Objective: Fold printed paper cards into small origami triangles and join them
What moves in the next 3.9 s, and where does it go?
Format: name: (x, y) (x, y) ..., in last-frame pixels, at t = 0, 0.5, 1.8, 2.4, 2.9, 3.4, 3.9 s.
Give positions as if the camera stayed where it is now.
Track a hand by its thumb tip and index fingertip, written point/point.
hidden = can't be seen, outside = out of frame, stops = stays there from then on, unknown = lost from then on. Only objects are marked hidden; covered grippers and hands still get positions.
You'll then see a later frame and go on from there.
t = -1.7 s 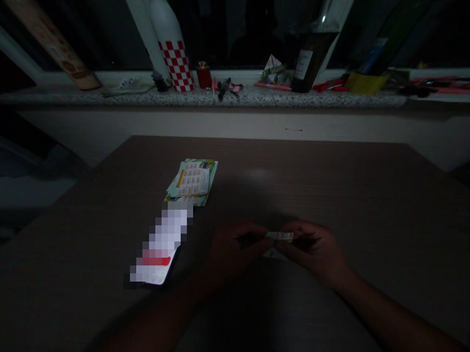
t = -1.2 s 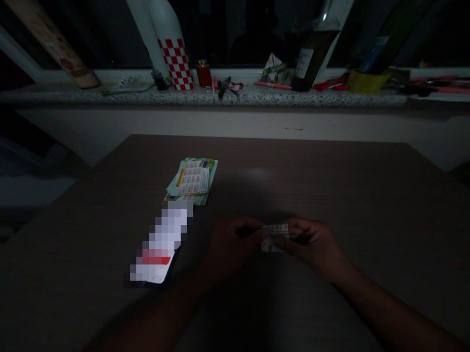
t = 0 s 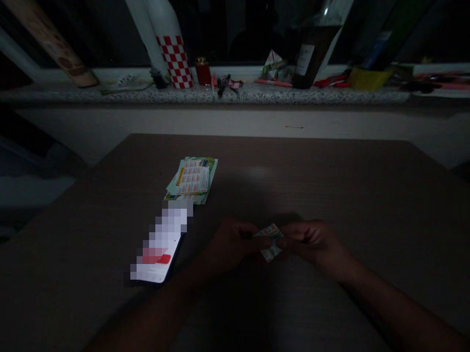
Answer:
small folded printed paper card: (269, 241) (269, 237) (277, 235) (282, 239) (277, 249) (274, 255) (275, 243)
left hand: (274, 241)/(270, 251) (271, 237)/(267, 248) (271, 239)/(272, 247) (272, 240)/(273, 242) (270, 242)/(271, 249) (271, 244)/(269, 253) (267, 237)/(265, 247)
right hand: (277, 244)/(267, 238) (279, 243)/(276, 246) (277, 245)/(277, 235) (289, 238)/(289, 233) (280, 247)/(281, 251) (278, 248)/(275, 255) (286, 240)/(285, 243)

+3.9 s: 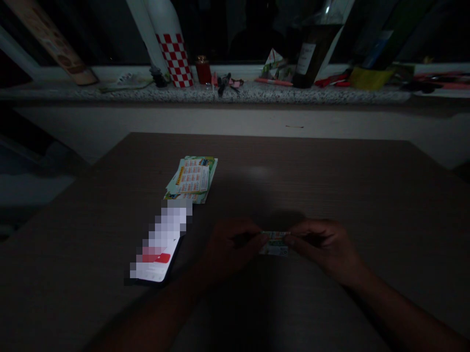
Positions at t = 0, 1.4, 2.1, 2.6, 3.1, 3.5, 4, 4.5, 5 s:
small folded printed paper card: (275, 242) (274, 245) (274, 234) (275, 235) (277, 235) (279, 239) (272, 226) (275, 237) (277, 244)
left hand: (267, 236)/(265, 246) (268, 249)/(268, 250) (267, 233)/(268, 236) (270, 237)/(269, 239) (268, 241)/(272, 239) (269, 248)/(278, 252) (260, 226)/(258, 225) (271, 246)/(272, 237) (270, 242)/(271, 243)
right hand: (286, 239)/(285, 242) (289, 259)/(283, 263) (288, 242)/(284, 241) (291, 240)/(286, 244) (291, 246)/(287, 243) (286, 248)/(285, 250) (289, 240)/(286, 229) (288, 243)/(284, 242) (285, 245)/(282, 248)

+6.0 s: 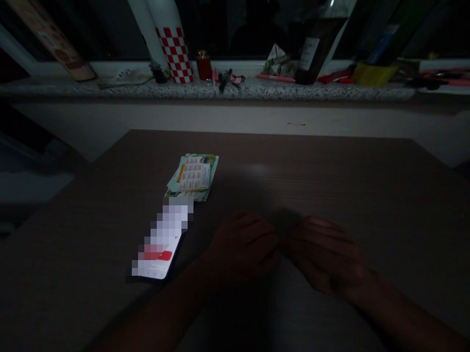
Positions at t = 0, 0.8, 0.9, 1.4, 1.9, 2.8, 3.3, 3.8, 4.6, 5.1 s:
small folded printed paper card: hidden (272, 256) (272, 256) (277, 254) (278, 239) (280, 235) stops
left hand: (277, 246)/(276, 247) (264, 229)/(265, 230) (266, 230)/(268, 230) (274, 275)/(276, 259) (273, 246)/(278, 240) (274, 258)/(280, 263) (274, 250)/(279, 237) (275, 250)/(278, 236) (278, 255)/(283, 238) (275, 243)/(285, 243)
right hand: (290, 250)/(281, 254) (289, 236)/(287, 234) (287, 234)/(284, 235) (284, 233)/(280, 236) (286, 244)/(281, 244) (292, 258)/(291, 266) (291, 239)/(283, 234) (291, 249)/(285, 232) stops

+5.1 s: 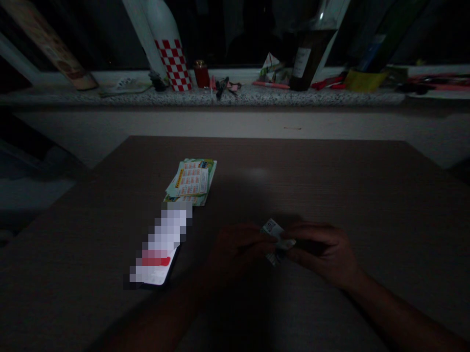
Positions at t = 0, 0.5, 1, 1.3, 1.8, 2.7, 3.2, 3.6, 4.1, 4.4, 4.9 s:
small folded printed paper card: (276, 241) (278, 239) (276, 236) (277, 240) (276, 238) (274, 242) (269, 239) (271, 233) (273, 229) (273, 226) (271, 233)
left hand: (272, 247)/(282, 246) (269, 247)/(274, 243) (270, 239)/(271, 239) (272, 235)/(267, 241) (270, 233)/(255, 238) (271, 229)/(277, 239) (267, 227)/(272, 235) (275, 235)/(273, 231) (273, 232)/(271, 235) (268, 227)/(268, 236) (270, 232)/(272, 237)
right hand: (285, 253)/(280, 237) (290, 247)/(287, 241) (286, 238)/(285, 240) (283, 232)/(287, 243) (282, 232)/(291, 242) (274, 241)/(284, 228) (276, 237)/(279, 222) (282, 230)/(281, 217) (285, 227)/(285, 215) (286, 224)/(286, 214) (282, 229)/(280, 217)

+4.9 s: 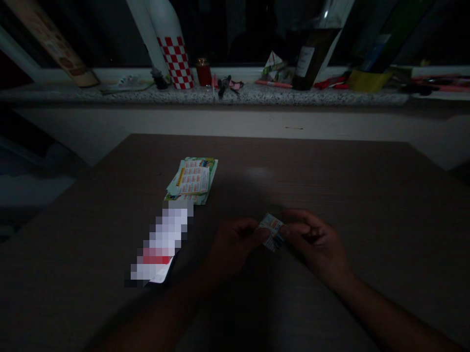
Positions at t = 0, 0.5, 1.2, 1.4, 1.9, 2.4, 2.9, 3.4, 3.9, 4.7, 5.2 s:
small folded printed paper card: (272, 233) (280, 255) (277, 239) (274, 234) (275, 229) (276, 230) (269, 243) (270, 237) (278, 244) (275, 244) (279, 248)
left hand: (271, 231)/(273, 236) (285, 249)/(287, 246) (262, 246)/(274, 242) (261, 239)/(270, 234) (267, 238)/(269, 239) (269, 236)/(260, 243) (268, 235)/(269, 245) (266, 228)/(268, 235) (273, 233)/(272, 244) (272, 234)/(271, 242) (274, 238)/(271, 247)
right hand: (283, 228)/(281, 217) (289, 244)/(272, 236) (287, 233)/(284, 229) (289, 245)/(284, 232) (288, 232)/(291, 237) (284, 232)/(292, 241) (278, 240)/(288, 248) (270, 245)/(281, 267) (276, 249)/(277, 267) (289, 235)/(298, 262) (291, 232)/(302, 261)

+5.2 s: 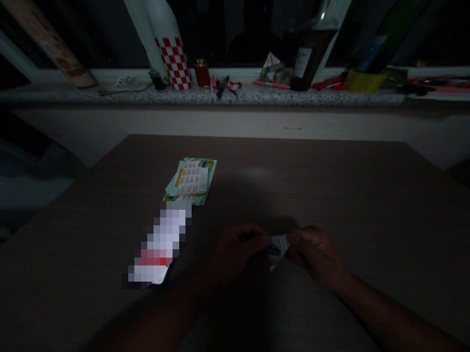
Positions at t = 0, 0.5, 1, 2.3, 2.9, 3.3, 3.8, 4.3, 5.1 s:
small folded printed paper card: (278, 248) (270, 229) (269, 228) (269, 235) (280, 241) (274, 247) (276, 250) (278, 248) (279, 253)
left hand: (272, 239)/(269, 248) (264, 224)/(265, 234) (262, 224)/(264, 234) (263, 226)/(262, 234) (267, 231)/(268, 247) (265, 228)/(261, 248) (268, 228)/(263, 248) (269, 228)/(263, 251) (271, 236)/(272, 264)
right hand: (289, 233)/(300, 261) (274, 231)/(279, 249) (271, 237)/(274, 252) (276, 236)/(270, 243) (275, 238)/(274, 231) (275, 246)/(267, 234) (272, 245)/(270, 248) (269, 244)/(276, 252) (270, 255)/(275, 268)

